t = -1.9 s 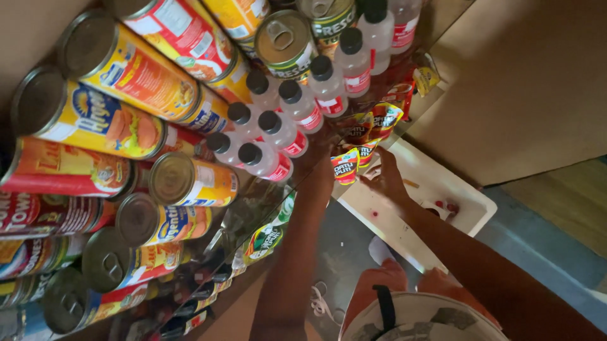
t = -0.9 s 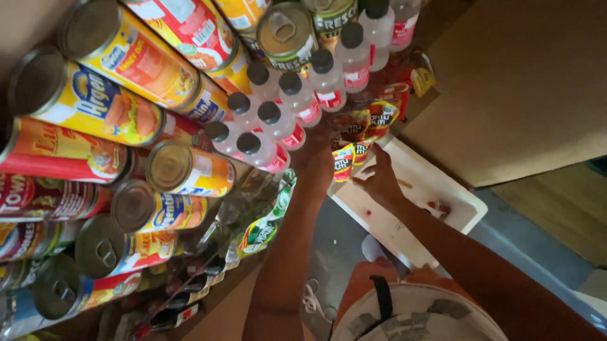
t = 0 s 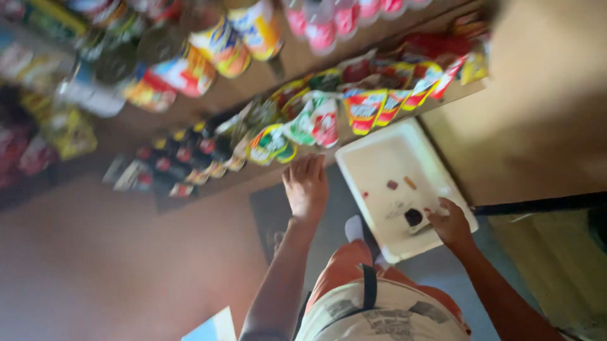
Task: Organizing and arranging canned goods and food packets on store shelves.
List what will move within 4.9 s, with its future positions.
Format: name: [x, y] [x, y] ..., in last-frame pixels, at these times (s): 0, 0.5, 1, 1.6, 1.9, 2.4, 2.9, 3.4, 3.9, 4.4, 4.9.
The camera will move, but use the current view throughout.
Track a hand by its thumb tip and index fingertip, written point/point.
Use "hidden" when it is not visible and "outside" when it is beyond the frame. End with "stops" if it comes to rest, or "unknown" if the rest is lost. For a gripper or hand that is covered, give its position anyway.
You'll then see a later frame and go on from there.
green and white Silver Swan pouch: [302, 127] [302, 127] [302, 127] [297, 112] [293, 121] [279, 127] [227, 129] stops
red and white Silver Swan pouch: [325, 124] [325, 124] [307, 129] [314, 123] [311, 125] [300, 126] [281, 130] [245, 126] stops
green and yellow Datu Puti pouch: [271, 145] [271, 145] [271, 145] [271, 145] [271, 145] [271, 145] [271, 143] [271, 140] [301, 142] stops
left hand: [322, 163]/[321, 158] [293, 201]/[288, 193] [283, 152]/[270, 133] [282, 124]/[282, 122] [288, 122]/[290, 121] [288, 119]/[287, 111] [264, 127]/[254, 108] [238, 140]/[239, 140] [241, 140]/[242, 140] [267, 129]/[269, 127] [276, 114]/[277, 108]
right hand: [427, 214]/[440, 198] [376, 199]/[378, 181] [314, 128]/[299, 107] [324, 107]/[326, 106] [324, 104]/[326, 101] [320, 108]/[321, 99] [310, 106]/[316, 85] [265, 139]/[264, 122] [297, 132]/[300, 132] [308, 128]/[308, 127] [306, 127]/[306, 125]

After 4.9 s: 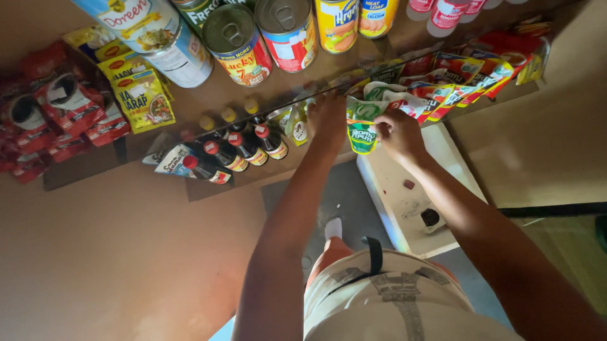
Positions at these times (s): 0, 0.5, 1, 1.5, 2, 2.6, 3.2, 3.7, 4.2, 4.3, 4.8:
green and yellow Datu Puti pouch: [362, 135] [361, 135] [348, 144] [339, 137] [325, 140] [323, 133] [299, 137] stops
left hand: [339, 106]/[340, 100] [343, 113]/[344, 99] [367, 161]/[329, 137] [337, 154]/[309, 138] [320, 152]/[290, 141] [326, 153]/[289, 141] [266, 160]/[255, 142] outside outside outside outside
right hand: [377, 124]/[376, 122] [368, 125]/[372, 122] [355, 136]/[360, 137] [348, 131]/[352, 128] [334, 132]/[343, 134] [355, 143]/[357, 119] [431, 81]/[423, 43] unknown

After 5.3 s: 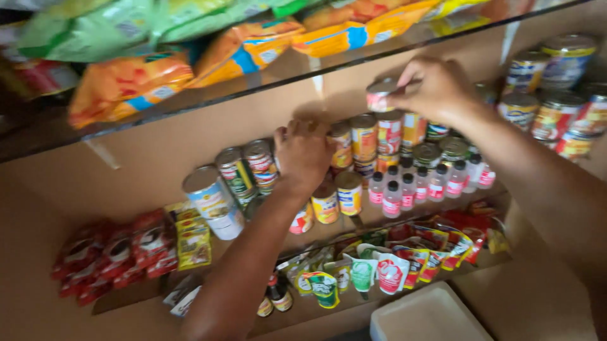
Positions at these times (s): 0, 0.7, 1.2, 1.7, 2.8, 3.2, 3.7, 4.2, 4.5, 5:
short red can: [383, 95] [467, 99] [476, 99] [461, 93] stops
yellow Argentina meat loaf can: [349, 193] [349, 193] [349, 193] [333, 203] [391, 108] [438, 77] [440, 86] [436, 88] [432, 85] [425, 81]
yellow Argentina meat loaf can: [324, 202] [324, 202] [324, 202] [324, 202] [317, 198] [347, 136] [412, 93] [408, 89] [404, 84] [400, 83]
left hand: [332, 145]/[325, 126] [356, 155]/[342, 126] [359, 155]/[336, 124] [305, 182]/[287, 155] [328, 203]/[307, 175] [363, 143]/[330, 116] [425, 89]/[401, 66] [420, 97]/[389, 68] [417, 94]/[382, 65] [408, 95]/[374, 66]
right hand: [387, 105]/[404, 86] [459, 110]/[492, 98] [458, 107]/[486, 86] [331, 194]/[329, 177] [391, 111]/[414, 94] [432, 73]/[462, 58] [437, 84]/[449, 58] [430, 86]/[440, 61] [424, 93]/[431, 60] [414, 97]/[419, 56]

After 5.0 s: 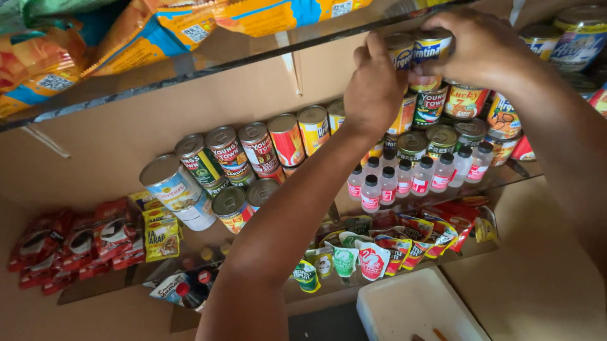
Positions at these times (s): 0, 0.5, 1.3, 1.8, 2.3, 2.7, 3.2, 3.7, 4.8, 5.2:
yellow Argentina meat loaf can: [430, 59] [299, 65] stops
yellow Argentina meat loaf can: [399, 61] [288, 69] stops
Lucky 7 can: [233, 209] [233, 209] [207, 245] [299, 214] [275, 199] stops
red can with blue rim band: [263, 195] [264, 208] [265, 225] [345, 191] [313, 188] [313, 180] stops
Young's Town sardines can, red and green: [228, 152] [228, 152] [228, 152] [228, 152] [228, 152] [179, 164] [165, 134] [314, 62] [342, 74] [345, 73]
Young's Town sardines can, green: [199, 160] [199, 160] [199, 160] [199, 160] [199, 160] [115, 192] [138, 175] [162, 107] [299, 82] [298, 85]
left hand: [410, 74]/[375, 39] [290, 162]/[272, 130] [223, 250]/[189, 243] [306, 228]/[277, 205] [247, 222]/[205, 207] [144, 184]/[82, 171] [158, 166]/[117, 142] [175, 99]/[139, 84] [322, 88]/[284, 51] [317, 93]/[268, 55]

